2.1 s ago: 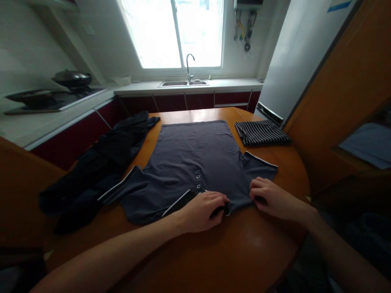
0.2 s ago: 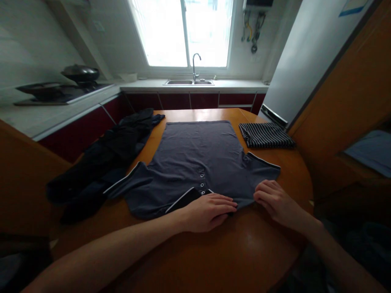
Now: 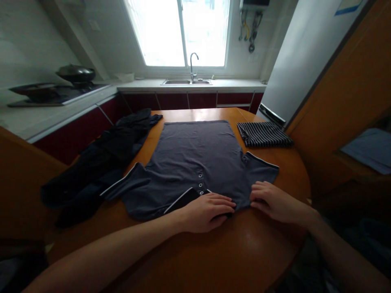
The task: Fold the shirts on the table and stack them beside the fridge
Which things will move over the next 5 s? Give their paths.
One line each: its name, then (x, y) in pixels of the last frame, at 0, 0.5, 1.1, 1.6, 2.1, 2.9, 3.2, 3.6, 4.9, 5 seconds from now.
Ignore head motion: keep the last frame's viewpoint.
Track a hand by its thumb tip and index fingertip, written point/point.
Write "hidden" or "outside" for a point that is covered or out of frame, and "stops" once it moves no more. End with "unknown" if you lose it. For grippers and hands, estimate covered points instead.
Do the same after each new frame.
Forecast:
gray polo shirt: (197, 164) (196, 163) (196, 164) (197, 159) (198, 156) (200, 167) (200, 169) (201, 169) (199, 163) (199, 164)
left hand: (226, 219)/(239, 215) (226, 222)/(237, 216) (227, 223)/(238, 217) (216, 188)/(225, 180) (201, 172)/(204, 160) (185, 130)/(183, 127) (201, 131)/(201, 126) (186, 128)/(184, 124) (171, 180)/(179, 173) (154, 167)/(160, 163)
right hand: (251, 198)/(253, 205) (217, 161)/(223, 151) (224, 158)/(232, 149) (219, 165)/(224, 154) (214, 168)/(214, 157) (216, 131)/(222, 126) (205, 132)/(207, 126) (209, 127)/(212, 123) (192, 204)/(186, 188) (192, 207)/(184, 191)

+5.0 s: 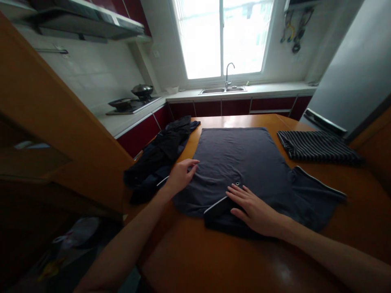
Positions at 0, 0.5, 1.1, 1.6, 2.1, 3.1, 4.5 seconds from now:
left hand: (198, 167)/(202, 163) (183, 175)/(182, 169) (206, 203)/(207, 200) (205, 219)/(205, 219) (204, 191)/(204, 193) (185, 173)/(183, 169) (197, 166)/(199, 158)
right hand: (231, 211)/(223, 194) (231, 219)/(220, 202) (228, 225)/(216, 219) (228, 232)/(215, 217) (228, 238)/(216, 222) (229, 236)/(216, 222) (221, 188)/(217, 181)

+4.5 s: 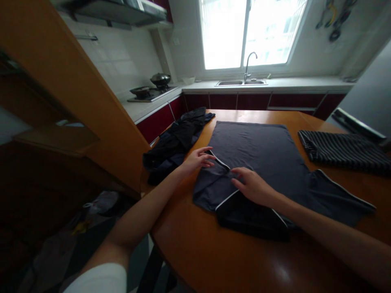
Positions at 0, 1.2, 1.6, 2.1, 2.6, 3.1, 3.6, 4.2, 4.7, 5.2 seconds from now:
left hand: (209, 156)/(212, 149) (205, 156)/(205, 157) (202, 152)/(203, 154) (206, 153)/(208, 154) (205, 153)/(206, 152) (204, 155)/(203, 157) (206, 157)/(202, 158) (203, 154)/(202, 157) (210, 179)/(207, 175) (193, 196)/(198, 194)
right hand: (232, 180)/(229, 173) (228, 172)/(225, 164) (227, 172)/(223, 171) stops

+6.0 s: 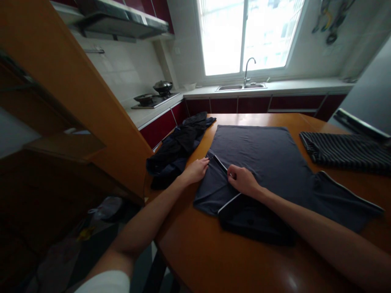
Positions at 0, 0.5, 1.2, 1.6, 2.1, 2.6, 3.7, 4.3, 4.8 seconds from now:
left hand: (208, 165)/(213, 162) (224, 179)/(217, 165) (204, 158)/(207, 149) (213, 165)/(215, 157) (207, 163)/(210, 157) (206, 164)/(207, 158) (209, 161)/(211, 156) (217, 167)/(219, 161) (220, 172)/(218, 159)
right hand: (230, 176)/(227, 175) (232, 174)/(227, 172) (226, 181)/(220, 169) stops

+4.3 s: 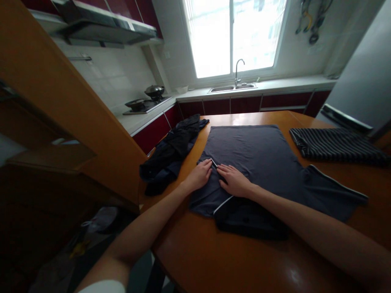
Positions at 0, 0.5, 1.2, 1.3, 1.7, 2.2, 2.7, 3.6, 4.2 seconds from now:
left hand: (211, 169)/(214, 162) (215, 173)/(212, 161) (215, 173)/(213, 161) (215, 173)/(213, 161) (216, 173)/(213, 161) (216, 173)/(213, 161) (216, 176)/(215, 164) (203, 213)/(212, 192) (215, 164)/(221, 158)

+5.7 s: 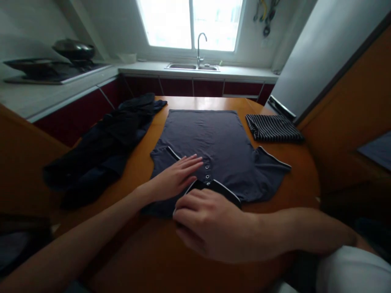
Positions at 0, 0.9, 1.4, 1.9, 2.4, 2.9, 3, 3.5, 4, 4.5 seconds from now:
left hand: (195, 177)/(204, 164) (238, 211)/(239, 204) (230, 201)/(236, 201) (230, 208)/(236, 205) (234, 212)/(243, 207) (239, 227)/(252, 213) (239, 230)/(252, 218) (239, 229)/(253, 218) (245, 228)/(257, 202) (242, 239)/(259, 219)
right hand: (180, 232)/(180, 227) (258, 195)/(256, 198) (255, 191)/(253, 193) (253, 197)/(253, 201) (260, 200)/(259, 205) (261, 195)/(254, 192) (263, 193)/(256, 192) (272, 158)/(275, 157) (273, 164)/(278, 166) (274, 155)/(276, 158)

